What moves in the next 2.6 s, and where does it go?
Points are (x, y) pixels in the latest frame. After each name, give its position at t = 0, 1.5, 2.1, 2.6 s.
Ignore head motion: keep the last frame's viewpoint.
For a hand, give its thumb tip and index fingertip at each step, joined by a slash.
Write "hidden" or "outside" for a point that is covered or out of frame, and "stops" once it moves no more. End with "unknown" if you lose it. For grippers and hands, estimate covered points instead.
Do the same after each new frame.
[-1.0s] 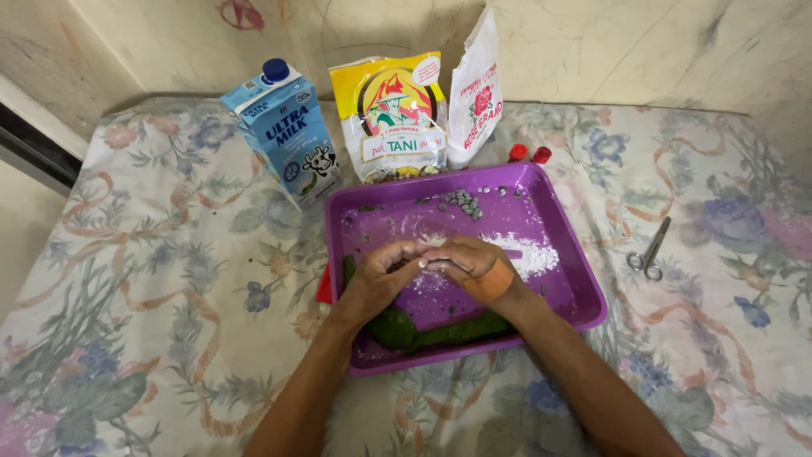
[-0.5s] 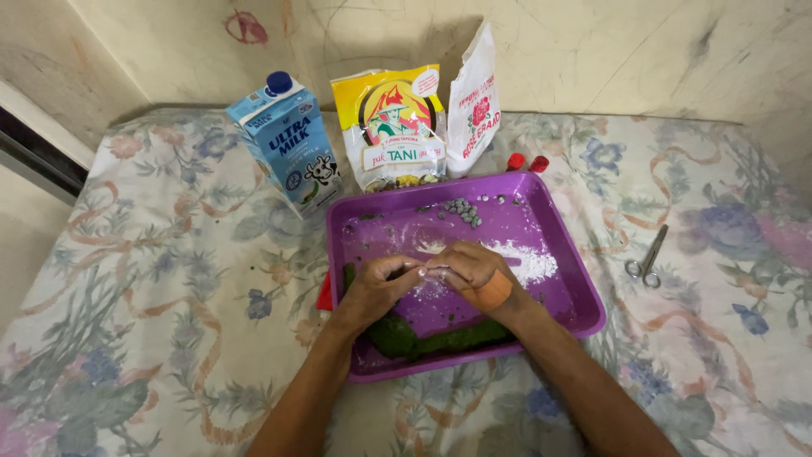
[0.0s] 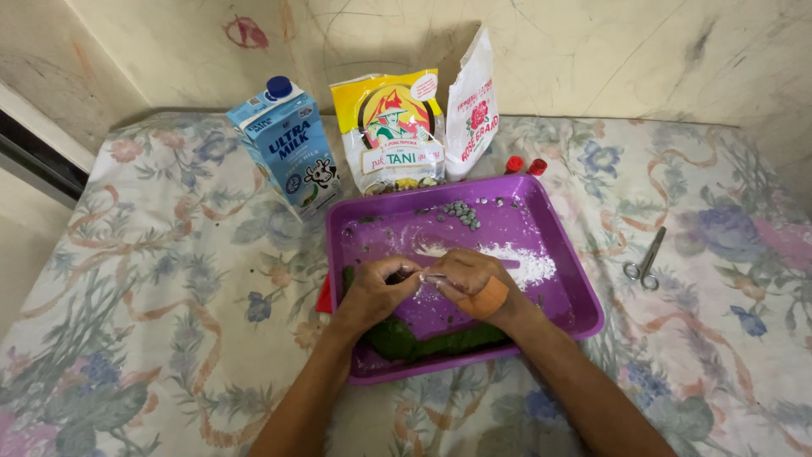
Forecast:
left hand: (422, 280)/(424, 275) (412, 261)/(415, 259) (412, 263)/(416, 261) (412, 263)/(418, 265)
right hand: (432, 278)/(425, 276) (448, 255)/(445, 248) (454, 245)/(449, 229) (463, 240)/(457, 227)

